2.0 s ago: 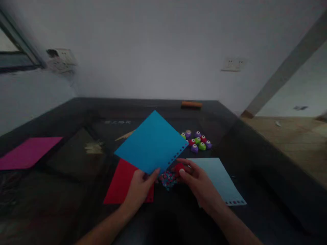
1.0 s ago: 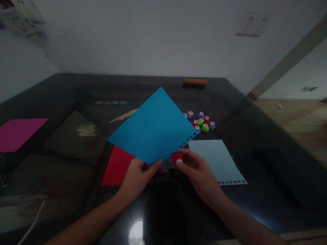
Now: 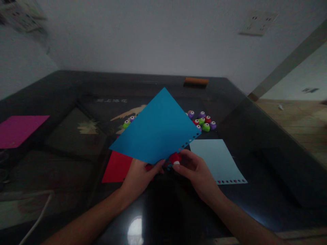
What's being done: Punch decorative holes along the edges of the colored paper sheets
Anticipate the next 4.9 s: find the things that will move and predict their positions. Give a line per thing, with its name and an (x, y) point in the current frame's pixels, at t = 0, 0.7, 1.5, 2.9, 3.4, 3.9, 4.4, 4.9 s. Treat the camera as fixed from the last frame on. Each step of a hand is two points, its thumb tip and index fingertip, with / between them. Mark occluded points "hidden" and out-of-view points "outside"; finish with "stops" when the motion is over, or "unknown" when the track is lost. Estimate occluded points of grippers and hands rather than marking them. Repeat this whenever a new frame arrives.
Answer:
bright blue paper sheet: (156, 128) (156, 136) (160, 138) (157, 137) (156, 137) (156, 138) (157, 138) (156, 135)

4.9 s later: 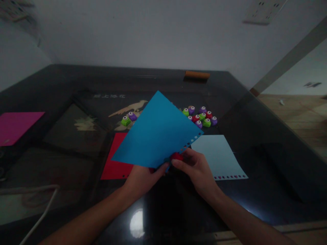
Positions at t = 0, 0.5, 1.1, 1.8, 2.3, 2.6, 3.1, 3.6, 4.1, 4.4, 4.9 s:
bright blue paper sheet: (156, 131) (157, 130) (155, 130) (154, 131) (155, 133) (154, 131) (148, 126) (145, 124) stops
red craft punch: (176, 158) (177, 157) (175, 157) (175, 157) (176, 158) (175, 156) (175, 155) (179, 150) stops
left hand: (166, 163)/(166, 162) (165, 160)/(166, 159) (163, 158)/(163, 159) (164, 158)/(164, 159) (165, 161)/(163, 165) (162, 158)/(162, 164) (162, 154)/(161, 159) (160, 151)/(159, 149) (160, 150)/(158, 146) (160, 151)/(159, 145) (160, 151)/(158, 148)
right hand: (172, 162)/(171, 154) (172, 161)/(171, 153) (170, 164)/(170, 154) (170, 162)/(170, 155) (171, 162)/(170, 151) (170, 164)/(170, 151) (171, 160)/(170, 149) (185, 144)/(173, 147) (181, 147)/(171, 148) (181, 147)/(171, 149) (180, 148)/(174, 149)

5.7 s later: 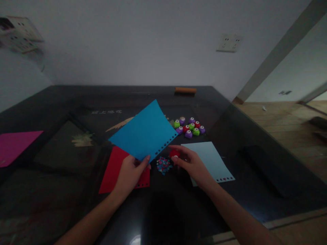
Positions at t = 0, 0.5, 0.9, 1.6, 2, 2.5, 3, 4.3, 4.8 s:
bright blue paper sheet: (145, 133) (147, 132) (150, 133) (158, 142) (158, 142) (160, 143) (170, 149) (206, 158) (205, 160)
red craft punch: (175, 154) (187, 144) (212, 122) (198, 135) (198, 135) (196, 134) hidden (196, 134) (196, 134)
left hand: (150, 157)/(148, 163) (150, 155)/(149, 159) (151, 157)/(149, 163) (159, 165)/(155, 171) (159, 165)/(155, 172) (159, 165)/(156, 170) (162, 170)/(159, 172) (187, 187)/(198, 180) (186, 191)/(195, 175)
right hand: (172, 158)/(169, 148) (181, 149)/(182, 137) (207, 125)/(211, 121) (196, 138)/(197, 134) (197, 137)/(196, 133) (196, 136)/(195, 131) (196, 133)/(190, 133) (217, 144)/(218, 144) (215, 147)/(215, 146)

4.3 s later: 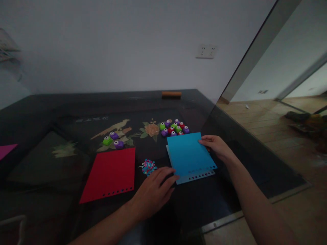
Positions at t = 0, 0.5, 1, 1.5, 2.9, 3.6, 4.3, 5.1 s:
red paper sheet: (112, 174) (112, 174) (112, 174) (112, 174) (112, 174) (112, 172) (111, 173) (107, 160)
left hand: (170, 186)/(180, 177) (171, 191)/(178, 174) (171, 190)/(179, 176) (171, 191)/(179, 176) (106, 156)/(107, 150) (108, 161)/(109, 150) (102, 157)/(107, 151) (92, 146)/(94, 136)
right hand: (198, 142)/(200, 142) (197, 145)/(198, 144) (197, 146)/(198, 145) (198, 146)/(197, 140) (199, 141)/(200, 140) (200, 141)/(200, 140) (201, 134)/(202, 134) (122, 153)/(125, 155)

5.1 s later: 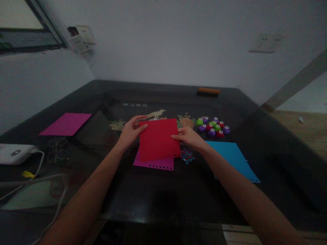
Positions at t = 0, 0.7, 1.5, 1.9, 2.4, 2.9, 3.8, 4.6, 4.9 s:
red paper sheet: (159, 139) (170, 120) (182, 119) (207, 125) (209, 125) (208, 125) (208, 126) (210, 121) (206, 123)
purple craft punch: (161, 130) (161, 130) (161, 130) (161, 130) (161, 130) (160, 129) (164, 126) (182, 147) (184, 150)
left hand: (148, 125)/(147, 118) (159, 130)/(160, 132) (154, 127)/(158, 130) (164, 149)/(163, 147) (157, 136)/(158, 134) (167, 130)/(160, 127) (168, 131)/(169, 123) (185, 148)/(184, 144) (188, 151)/(186, 145)
right hand: (170, 137)/(170, 139) (180, 126)/(178, 123) (186, 132)/(185, 126) (206, 137)/(205, 134) (208, 137)/(206, 133) (209, 137)/(205, 133) (207, 138)/(204, 132) (208, 137)/(205, 133) (205, 139)/(202, 136)

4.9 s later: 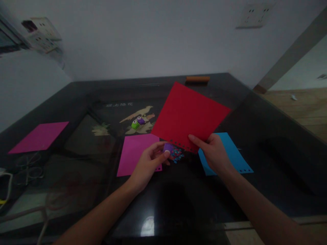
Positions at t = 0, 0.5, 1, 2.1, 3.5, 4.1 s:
red paper sheet: (188, 117) (188, 116) (186, 118) (188, 126) stops
right hand: (190, 135)/(187, 131) (189, 136)/(188, 131) (187, 139)/(186, 133) (185, 142)/(187, 133) stops

